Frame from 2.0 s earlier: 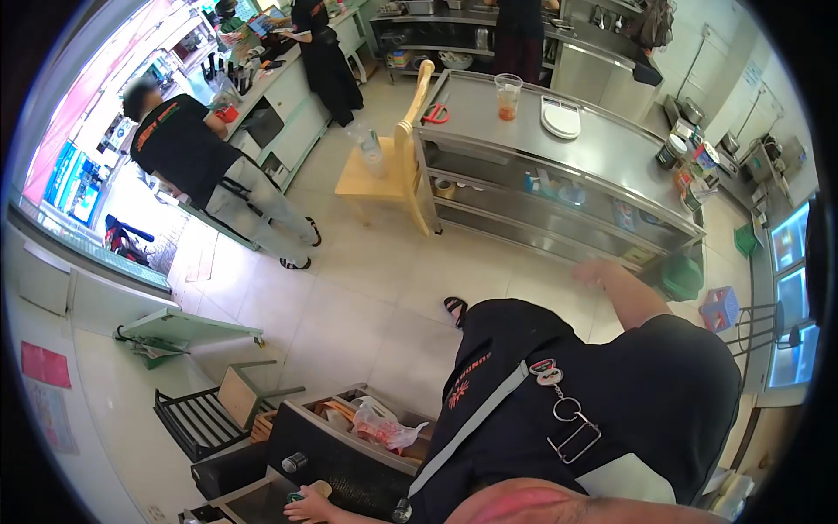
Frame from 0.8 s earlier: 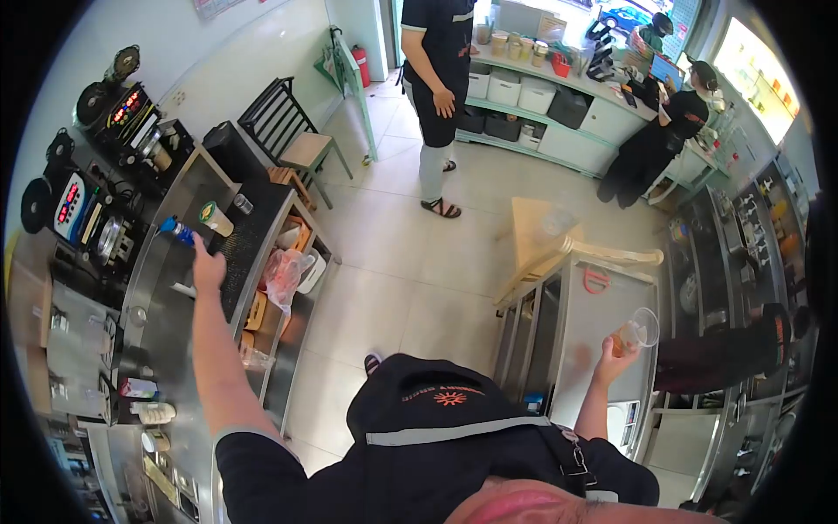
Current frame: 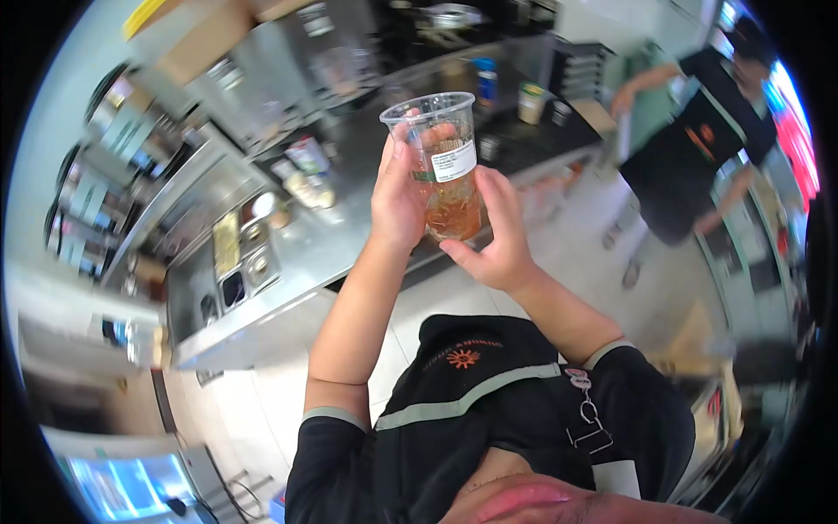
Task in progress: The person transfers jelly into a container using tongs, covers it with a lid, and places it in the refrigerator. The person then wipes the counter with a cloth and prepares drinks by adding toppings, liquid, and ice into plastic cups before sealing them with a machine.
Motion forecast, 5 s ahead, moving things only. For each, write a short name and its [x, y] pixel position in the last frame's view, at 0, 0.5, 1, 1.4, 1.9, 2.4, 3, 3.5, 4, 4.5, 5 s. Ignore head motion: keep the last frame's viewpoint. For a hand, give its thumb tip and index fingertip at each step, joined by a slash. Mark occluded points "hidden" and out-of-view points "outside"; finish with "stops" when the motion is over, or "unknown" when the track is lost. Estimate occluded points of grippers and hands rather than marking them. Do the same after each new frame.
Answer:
clear plastic cup of amber tea: [439, 166] [229, 169] [169, 232] [154, 325] [171, 345] stops
clear measuring cup with handle: hidden [191, 137] [191, 137] [179, 159] [169, 179] [125, 238] [123, 238] [123, 241] [122, 241] [121, 241] [133, 244]
left hand: [401, 143]/[420, 114] [202, 169]/[227, 148] [157, 240]/[167, 224] [170, 325]/[159, 329] [185, 354]/[173, 354] [93, 239]/[85, 228] [100, 246]/[98, 240] [103, 245]/[101, 239] [104, 244]/[101, 239] [99, 237]/[98, 231] [161, 330]/[165, 332]
right hand: [450, 241]/[483, 171] [260, 215]/[246, 162] [199, 248]/[185, 225] [134, 225]/[133, 205] [139, 193]/[146, 184] [121, 239]/[125, 236] [122, 235]/[127, 232] [124, 237]/[128, 233] [123, 238]/[128, 233] [124, 237]/[128, 234] [133, 243]/[135, 239]

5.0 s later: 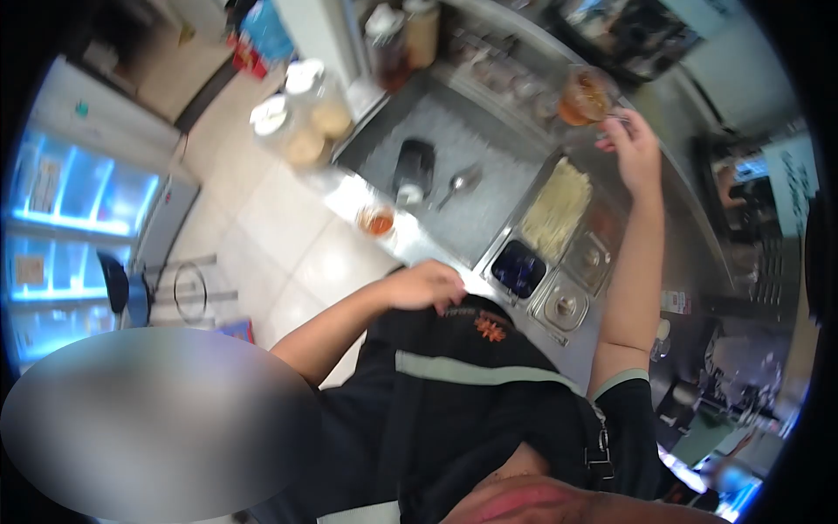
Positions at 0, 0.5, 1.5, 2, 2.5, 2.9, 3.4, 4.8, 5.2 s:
clear plastic cup of amber tea: [377, 221] [402, 203] [477, 187] [309, 169] [307, 122] [321, 159] [335, 159] [468, 166] [413, 157]
clear measuring cup with handle: [585, 98] [470, 186] [656, 176] [684, 111] stops
metal ice scoop: [461, 183] [461, 183] [461, 183] [461, 183] [461, 183] [465, 183] [469, 177] [532, 203] [469, 197]
left hand: [455, 286]/[453, 292] [417, 225]/[392, 182] [459, 158]/[482, 108] [192, 157]/[310, 61] [303, 156]/[283, 95] [332, 178]/[308, 137] [345, 176]/[321, 138] [469, 190]/[474, 147] [417, 184]/[418, 139]
right hand: [608, 122]/[605, 115] [498, 197]/[500, 181] [684, 198]/[675, 193] [689, 131]/[698, 139] [449, 188]/[454, 198] [450, 189]/[452, 199] [465, 184]/[461, 188] [562, 213]/[573, 225] [508, 217]/[505, 221]

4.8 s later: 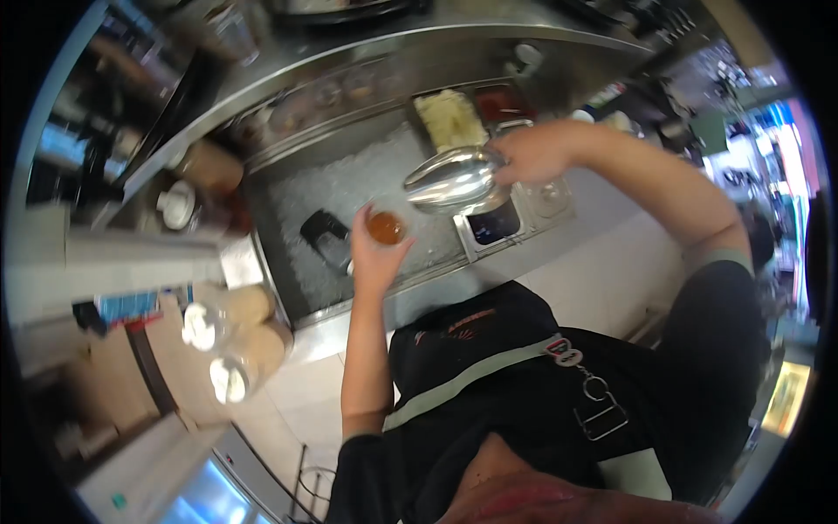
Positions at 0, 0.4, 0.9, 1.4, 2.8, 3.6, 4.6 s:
clear plastic cup of amber tea: [385, 225] [346, 277] [491, 244] [553, 234] [555, 83] [756, 270] [776, 202]
metal ice scoop: [454, 179] [394, 215] [394, 215] [394, 215] [394, 215] hidden hidden
red-handled topping spoon: hidden [516, 109] [516, 109] [511, 103] [576, 68] hidden hidden
left hand: [410, 240]/[369, 207] [376, 290]/[329, 260] [523, 258]/[441, 240] [588, 248]/[507, 231] [573, 92]/[538, 69] [786, 312]/[774, 207] [784, 204]/[780, 180]
right hand: [503, 180]/[514, 170] [448, 206]/[447, 208] [524, 99]/[526, 99] [518, 98]/[520, 105] [606, 82]/[598, 83] [757, 270]/[737, 210] [730, 261]/[727, 248]

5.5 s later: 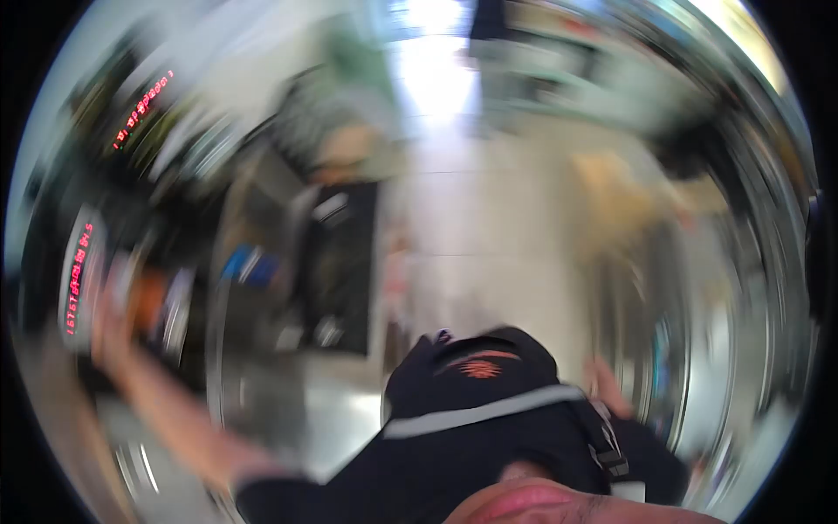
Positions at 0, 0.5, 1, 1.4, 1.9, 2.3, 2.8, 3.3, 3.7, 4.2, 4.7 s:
clear plastic cup of yellow drink: [719, 289] [719, 289] [709, 251] [691, 201] outside outside outside outside outside stops
left hand: [132, 253]/[135, 215] [273, 203]/[249, 194] unknown
right hand: [571, 354]/[571, 351] [629, 305]/[627, 305] unknown

